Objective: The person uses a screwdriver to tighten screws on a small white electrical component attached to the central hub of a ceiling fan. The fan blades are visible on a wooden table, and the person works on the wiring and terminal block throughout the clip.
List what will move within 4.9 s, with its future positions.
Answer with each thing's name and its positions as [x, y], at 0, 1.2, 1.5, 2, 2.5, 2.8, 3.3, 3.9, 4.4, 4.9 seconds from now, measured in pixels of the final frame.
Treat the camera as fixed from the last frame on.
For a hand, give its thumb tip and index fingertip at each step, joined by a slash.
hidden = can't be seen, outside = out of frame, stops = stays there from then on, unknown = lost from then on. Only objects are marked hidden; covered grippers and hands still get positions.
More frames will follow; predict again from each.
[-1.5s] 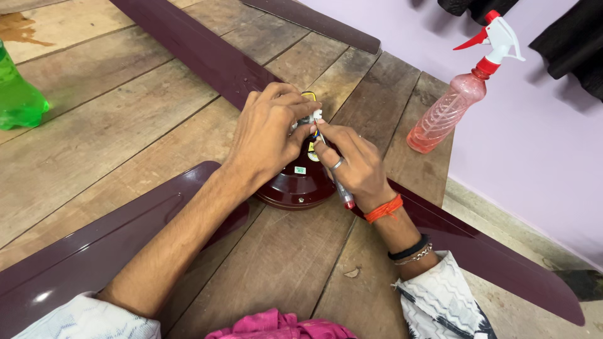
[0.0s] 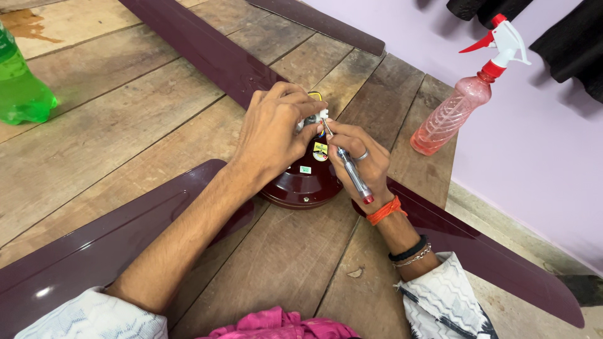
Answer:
clear tester screwdriver with red cap: [348, 166] [347, 167] [346, 166] [348, 164] [389, 159] [366, 149] [367, 129] [351, 166] stops
white capacitor and terminal block assembly: [315, 117] [315, 117] [315, 116] [315, 116] [316, 116] [313, 110] [312, 108] stops
left hand: [320, 130]/[323, 105] [322, 127]/[323, 106] [321, 127]/[322, 105] [318, 128]/[323, 104] [317, 129]/[325, 107] [313, 120]/[325, 108] stops
right hand: [327, 140]/[335, 138] [329, 140]/[332, 139] [328, 140]/[330, 138] [327, 140]/[330, 137] [358, 128]/[361, 116] [351, 121]/[357, 123] [382, 112]/[367, 103] [339, 150]/[336, 140] [341, 149]/[336, 142] [339, 149]/[330, 146]

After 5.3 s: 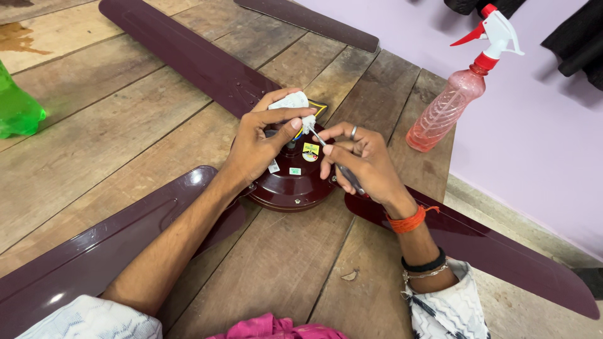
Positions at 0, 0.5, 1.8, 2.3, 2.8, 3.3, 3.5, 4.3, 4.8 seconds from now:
clear tester screwdriver with red cap: [338, 163] [337, 163] [346, 150] [337, 156] stops
right hand: [326, 147]/[318, 141] [327, 150]/[317, 145] [341, 156]/[341, 139] [340, 154]/[340, 147] [329, 159]/[338, 138] [330, 158]/[329, 144] [326, 155]/[332, 144] [327, 155]/[331, 148] [326, 158]/[333, 153]

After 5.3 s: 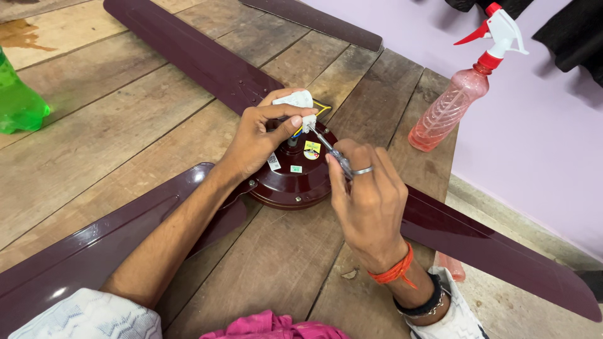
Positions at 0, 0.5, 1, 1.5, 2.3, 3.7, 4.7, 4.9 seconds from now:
white capacitor and terminal block assembly: [299, 104] [297, 104] [298, 104] [298, 103] [298, 104] [288, 113] [285, 116] [285, 116]
left hand: [301, 121]/[312, 112] [301, 120]/[312, 111] [301, 121]/[312, 111] [301, 121]/[311, 110] [301, 122]/[311, 110] [301, 120]/[297, 92] [297, 119]/[301, 107] [298, 120]/[301, 108]
right hand: [332, 156]/[341, 150] [330, 155]/[336, 140] [333, 153]/[338, 141] [326, 156]/[338, 142] [329, 157]/[340, 152] [341, 150]/[348, 146] [328, 150]/[333, 142] [326, 149]/[331, 139]

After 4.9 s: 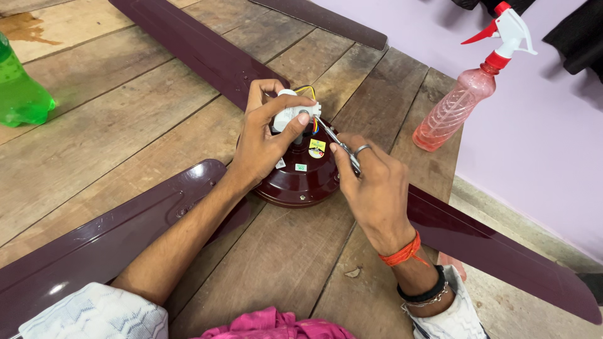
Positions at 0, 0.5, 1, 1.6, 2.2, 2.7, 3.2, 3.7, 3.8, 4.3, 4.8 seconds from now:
white capacitor and terminal block assembly: [294, 113] [294, 113] [293, 112] [306, 106] stops
left hand: [307, 117]/[311, 105] [310, 121]/[312, 106] [306, 120]/[312, 107] [297, 112]/[313, 108] [294, 110]/[314, 110] [294, 114]/[315, 110] stops
right hand: [335, 147]/[341, 137] [335, 148]/[339, 138] [335, 148]/[337, 134] [352, 143]/[353, 136] [342, 150]/[337, 145] [339, 150]/[338, 144] [337, 151]/[338, 145] [336, 152]/[339, 145] [336, 156]/[340, 147] stops

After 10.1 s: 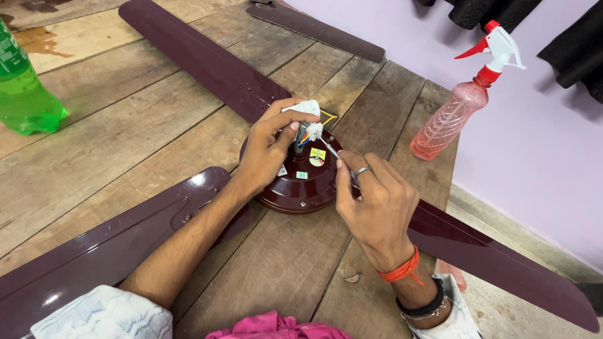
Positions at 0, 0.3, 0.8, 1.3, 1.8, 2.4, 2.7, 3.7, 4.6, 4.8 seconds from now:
clear tester screwdriver with red cap: [345, 165] [344, 165] [343, 164] [342, 164] [340, 165] [335, 175] [346, 157] [341, 159] stops
white capacitor and terminal block assembly: [308, 116] [308, 116] [308, 115] [307, 115] [306, 116] [302, 116] [298, 124] stops
left hand: [296, 125]/[315, 120] [296, 125]/[315, 120] [296, 125]/[316, 120] [297, 124]/[316, 119] [296, 124]/[315, 119] [299, 122]/[305, 101] [308, 126]/[302, 107] [309, 131]/[306, 116] stops
right hand: [342, 162]/[342, 155] [340, 162]/[340, 155] [340, 167]/[338, 157] [340, 167]/[340, 156] [338, 165]/[340, 154] [325, 171]/[341, 151] [338, 158]/[347, 141] [340, 159]/[339, 145] stops

